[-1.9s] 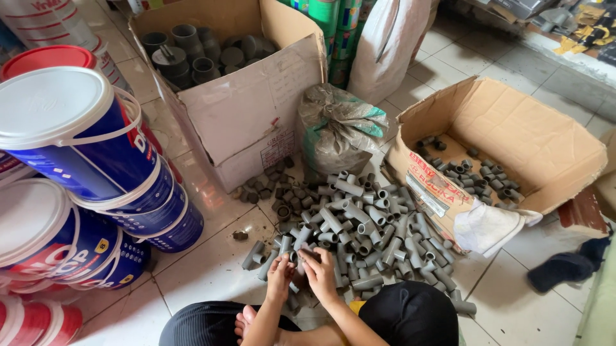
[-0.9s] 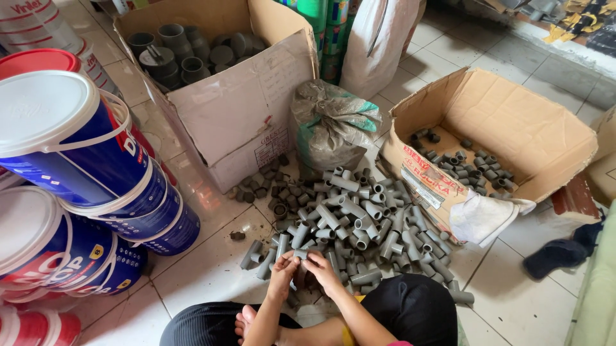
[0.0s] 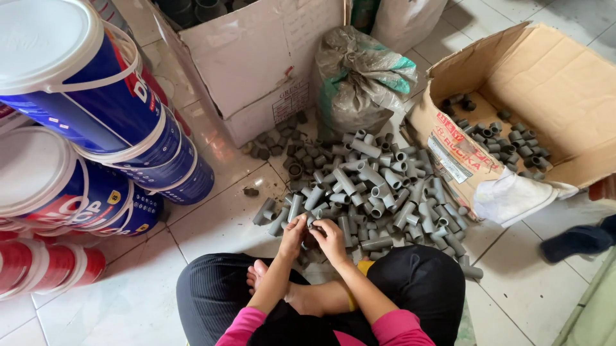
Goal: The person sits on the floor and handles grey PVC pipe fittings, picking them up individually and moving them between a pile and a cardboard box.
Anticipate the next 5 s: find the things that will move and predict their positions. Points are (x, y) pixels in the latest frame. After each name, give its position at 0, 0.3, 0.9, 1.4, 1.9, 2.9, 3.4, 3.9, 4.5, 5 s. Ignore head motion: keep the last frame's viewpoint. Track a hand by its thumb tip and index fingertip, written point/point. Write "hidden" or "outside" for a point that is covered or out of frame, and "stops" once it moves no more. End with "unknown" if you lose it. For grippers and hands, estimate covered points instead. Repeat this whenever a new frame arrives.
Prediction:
brownish-grey rag: (311, 242) (313, 241) (312, 242) (311, 245) (314, 245) (315, 236) (318, 232) (310, 240) (318, 238) (313, 235)
small dark scraping tool: (318, 229) (321, 227) (319, 231) (316, 233) (320, 231) (321, 225) (327, 221) (315, 223) (322, 220) (319, 213)
left hand: (307, 215)/(309, 216) (309, 217)/(308, 209) (311, 219)/(307, 211) (311, 220)/(306, 215) (313, 221)/(311, 212) (302, 234)/(297, 219) (293, 212)/(300, 216) (306, 218)/(304, 217) (311, 217)/(309, 205) (307, 213)/(306, 211)
right hand: (310, 230)/(313, 224) (313, 226)/(316, 222) (307, 232)/(309, 227) (309, 233)/(307, 231) (308, 230)/(309, 226) (318, 228)/(321, 220) (318, 220)/(324, 213) (311, 229)/(310, 227) (317, 220)/(317, 216) (314, 223)/(311, 214)

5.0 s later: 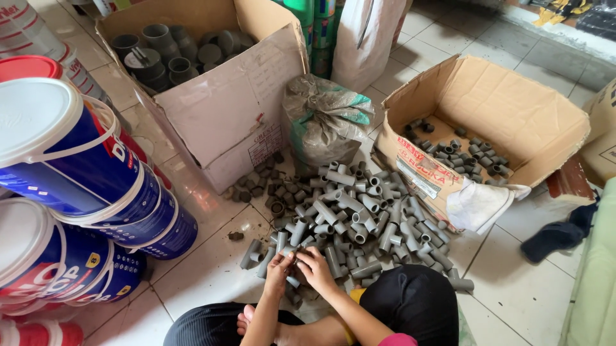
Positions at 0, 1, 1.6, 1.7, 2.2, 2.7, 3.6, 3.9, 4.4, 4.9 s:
small grey PVC fitting: (291, 254) (295, 254) (290, 257) (291, 258) (296, 254) (292, 256) (293, 254) (299, 254) (301, 259) (309, 264)
brownish-grey rag: (299, 274) (303, 276) (299, 278) (301, 278) (303, 276) (304, 276) (304, 272) (311, 274) (313, 277) (324, 284)
small dark scraping tool: (303, 251) (307, 261) (307, 262) (307, 263) (308, 264) (306, 265) (299, 252) hidden hidden hidden
left hand: (292, 253)/(291, 251) (296, 256)/(295, 251) (294, 257)/(290, 258) (295, 255)/(288, 261) (296, 257)/(295, 247) (295, 255)/(293, 251) (298, 258)/(296, 258) (303, 259)/(301, 258) (307, 265)/(309, 260) (318, 278)/(316, 278)
right hand: (299, 262)/(295, 253) (298, 262)/(294, 253) (299, 268)/(294, 264) (302, 266)/(296, 264) (299, 264)/(294, 262) (304, 264)/(303, 265) (302, 256)/(297, 247) (309, 250)/(304, 247) (307, 253)/(300, 251) (315, 257)/(311, 264)

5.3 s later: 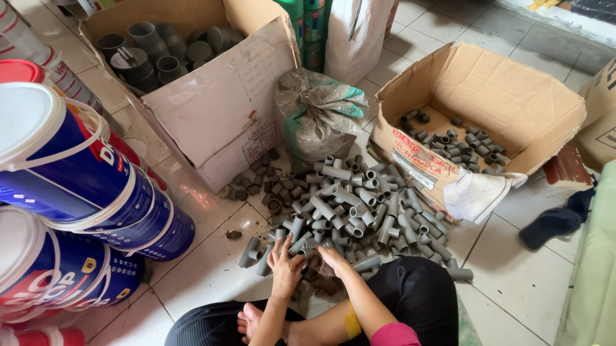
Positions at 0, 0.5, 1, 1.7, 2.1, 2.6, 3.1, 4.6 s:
small grey PVC fitting: (309, 251) (301, 258) (298, 255) (302, 257) (418, 175) hidden hidden hidden
brownish-grey rag: (324, 274) (320, 272) (311, 267) (310, 276) (384, 200) (321, 253) (311, 255) (303, 255)
left hand: (306, 262)/(305, 261) (298, 260)/(293, 259) (296, 257)/(297, 257) (281, 257)/(279, 252) (281, 256)/(281, 251) (282, 255)/(281, 250) (303, 260)/(293, 248) (288, 256)/(287, 258)
right hand: (317, 245)/(311, 254) (316, 239)/(315, 246) (298, 263)/(299, 247) (298, 265)/(302, 251) (407, 180)/(412, 179) (316, 234)/(314, 227) (312, 253)/(309, 233) (305, 246)/(305, 243)

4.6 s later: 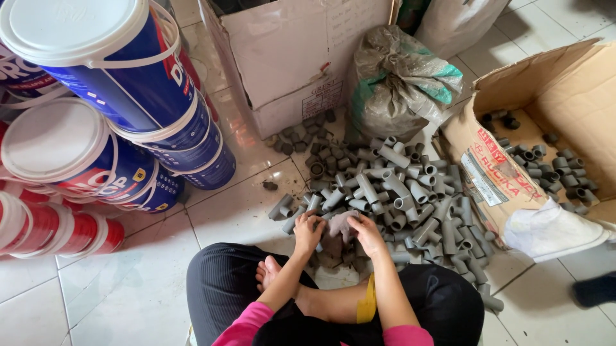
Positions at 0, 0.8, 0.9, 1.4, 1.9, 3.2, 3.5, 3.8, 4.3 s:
brownish-grey rag: (341, 226) (326, 226) (326, 228) (325, 228) (334, 225) (330, 230) (330, 229) (331, 235) (331, 234)
small grey PVC fitting: hidden hidden hidden (268, 148) (318, 209) (325, 213) (325, 211) (328, 212) (330, 210)
left hand: (324, 221)/(322, 222) (281, 164)/(277, 153) (276, 160)/(278, 146) (281, 164)/(280, 153) (322, 209)/(320, 205) (326, 216)/(328, 207) (327, 213)/(325, 207) (330, 215)/(336, 205) (329, 214)/(335, 205)
right hand: (346, 218)/(346, 215) (336, 215)/(331, 220) (335, 217)/(334, 225) (330, 220)/(327, 223) (340, 215)/(339, 223) (333, 232)/(329, 228) (333, 228)/(330, 228) (329, 226)/(326, 224) (332, 225)/(328, 223)

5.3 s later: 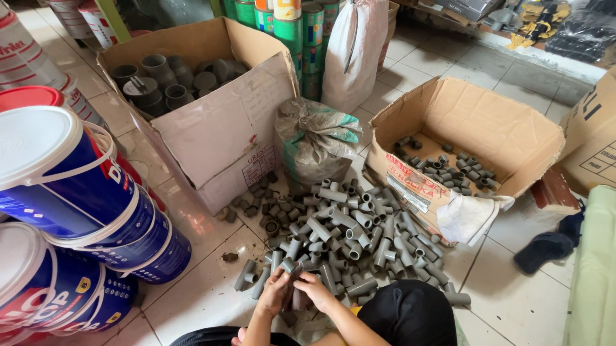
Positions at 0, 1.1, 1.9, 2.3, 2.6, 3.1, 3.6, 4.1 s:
brownish-grey rag: (296, 290) (297, 271) (295, 270) (303, 273) (303, 271) stops
small grey PVC fitting: (288, 266) (286, 276) (289, 280) (292, 278) (290, 277) (296, 276) stops
left hand: (289, 273)/(294, 264) (289, 283)/(282, 268) (296, 284)/(291, 272) (300, 285)/(295, 271) (300, 281)/(291, 270) (297, 277)/(295, 276) stops
right hand: (293, 283)/(288, 278) (299, 278)/(296, 267) (296, 275)/(297, 272) (301, 275)/(301, 266) (303, 274)/(302, 266) (306, 270)/(302, 263) (306, 272)/(301, 263) (309, 266)/(306, 265)

